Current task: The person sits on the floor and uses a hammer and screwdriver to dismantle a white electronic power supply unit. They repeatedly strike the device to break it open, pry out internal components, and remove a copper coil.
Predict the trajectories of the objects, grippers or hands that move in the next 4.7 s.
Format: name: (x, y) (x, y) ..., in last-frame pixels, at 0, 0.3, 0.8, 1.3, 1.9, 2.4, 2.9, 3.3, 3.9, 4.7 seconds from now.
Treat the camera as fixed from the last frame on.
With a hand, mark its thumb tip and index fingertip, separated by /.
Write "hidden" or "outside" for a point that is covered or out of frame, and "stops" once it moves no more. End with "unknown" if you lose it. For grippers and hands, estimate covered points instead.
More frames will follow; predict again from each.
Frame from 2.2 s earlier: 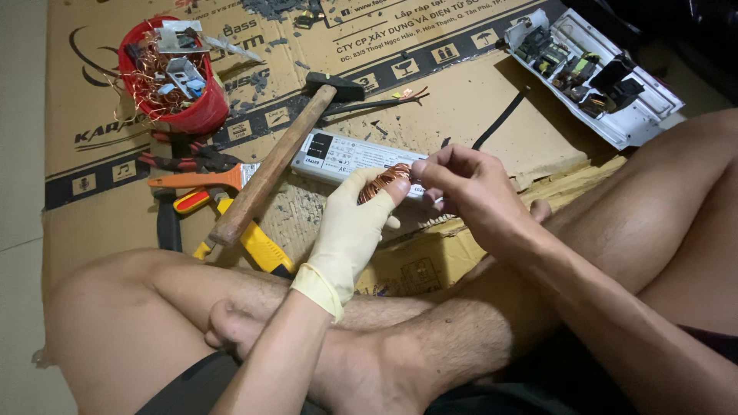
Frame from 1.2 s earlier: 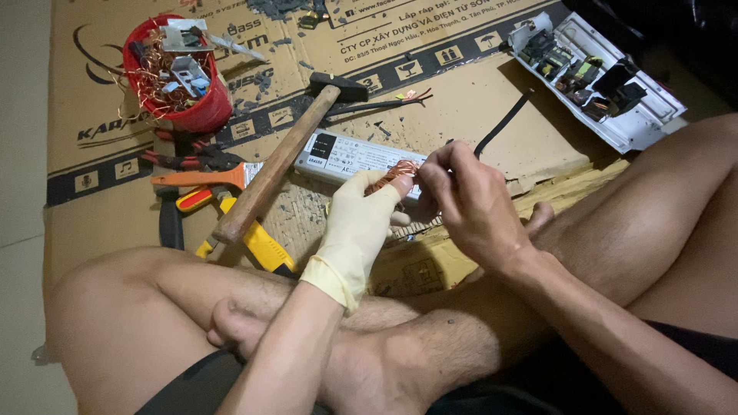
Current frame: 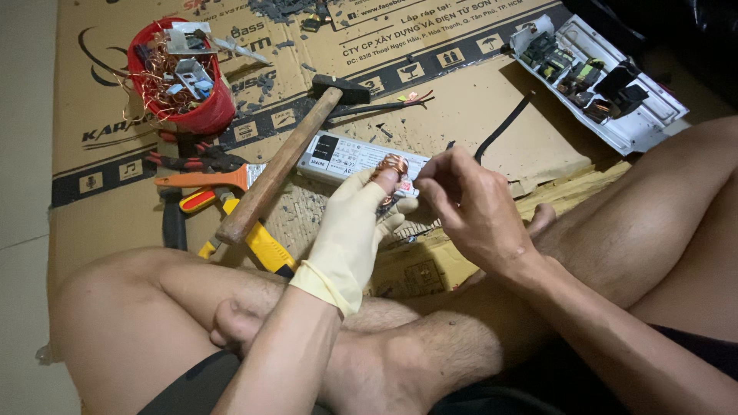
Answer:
small black coil core: (387, 191) (388, 201) (382, 216) (382, 188) (375, 193) (347, 217) (408, 192) (406, 179) (398, 198) (401, 192)
coiled copper wire: (392, 171) (386, 181) (403, 195) (415, 186) (428, 177) (452, 151) (446, 170) (450, 167) (458, 200) (470, 248)
left hand: (396, 168)/(394, 168) (375, 170)/(397, 177) (396, 181)/(404, 197) (404, 201)/(390, 169) (393, 205)/(378, 173) (345, 223)/(346, 203) (366, 208)/(368, 205) (398, 169)/(399, 155) (424, 211)/(407, 187) (420, 200)/(400, 180)
right hand: (420, 192)/(420, 185) (433, 174)/(432, 164) (402, 204)/(410, 183) (420, 196)/(416, 176) (470, 161)/(468, 143) (483, 135)/(478, 124) (468, 161)/(469, 153) (469, 154)/(465, 139) (417, 200)/(416, 199) (435, 183)/(434, 197)

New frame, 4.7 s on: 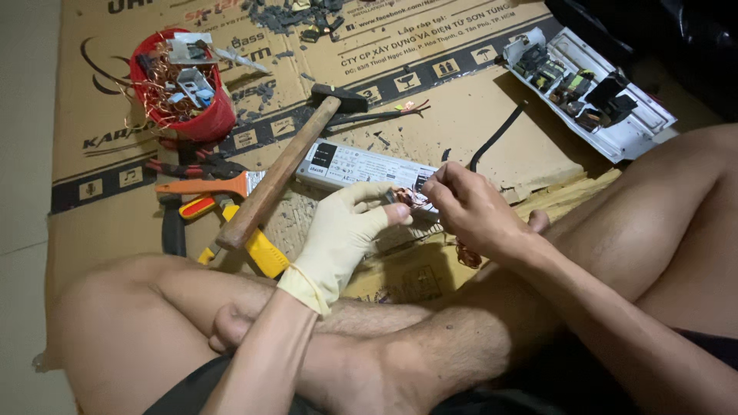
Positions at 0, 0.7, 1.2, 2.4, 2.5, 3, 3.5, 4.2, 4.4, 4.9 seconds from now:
small black coil core: (398, 197) (382, 194) (394, 191) (385, 204) (386, 199) (373, 166) (370, 163) (364, 176) (360, 181) (384, 177)
coiled copper wire: (466, 251) (418, 197) (411, 244) hidden hidden (418, 159) (413, 143) (427, 135) (410, 151) (400, 174)
left hand: (416, 205)/(397, 185) (385, 183)/(375, 183) (399, 190)/(394, 191) (408, 213)/(393, 199) (409, 212)/(395, 198) (395, 170)/(383, 154) (400, 174)/(385, 159) (374, 188)/(365, 171) (366, 190)/(363, 161) (379, 171)/(369, 155)
right hand: (431, 188)/(431, 201) (402, 213)/(404, 187) (405, 213)/(406, 209) (400, 202)/(404, 205) (403, 200)/(410, 203) (432, 151)/(431, 160) (440, 135)/(439, 142) (460, 124)/(457, 131) (443, 142)/(436, 152) (398, 155)/(400, 162)

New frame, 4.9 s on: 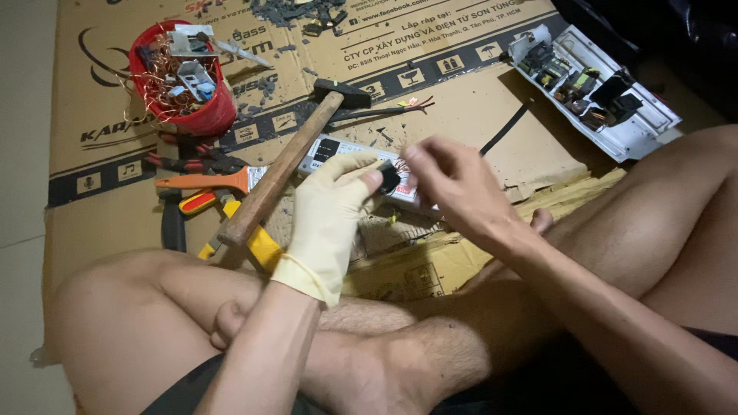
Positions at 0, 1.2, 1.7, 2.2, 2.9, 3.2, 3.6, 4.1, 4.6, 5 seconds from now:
small black coil core: (387, 176) (417, 170) (399, 161) (394, 182) (387, 179) (404, 182) (404, 182) (425, 163) (410, 179) (407, 187)
left hand: (383, 171)/(372, 154) (373, 168)/(382, 164) (411, 173)/(393, 168) (406, 191)/(395, 183) (397, 183)/(389, 172) (394, 175)/(391, 172) (393, 178)/(394, 187) (341, 162)/(323, 141) (409, 182)/(409, 178) (402, 187)/(395, 188)
right hand: (403, 155)/(404, 161) (425, 150)/(408, 181) (411, 166)/(413, 159) (397, 175)/(397, 175) (397, 185)/(397, 176) (415, 178)/(410, 176) (417, 179)/(410, 180) (439, 167)/(422, 172) (425, 176)/(417, 177) (417, 182)/(413, 186)

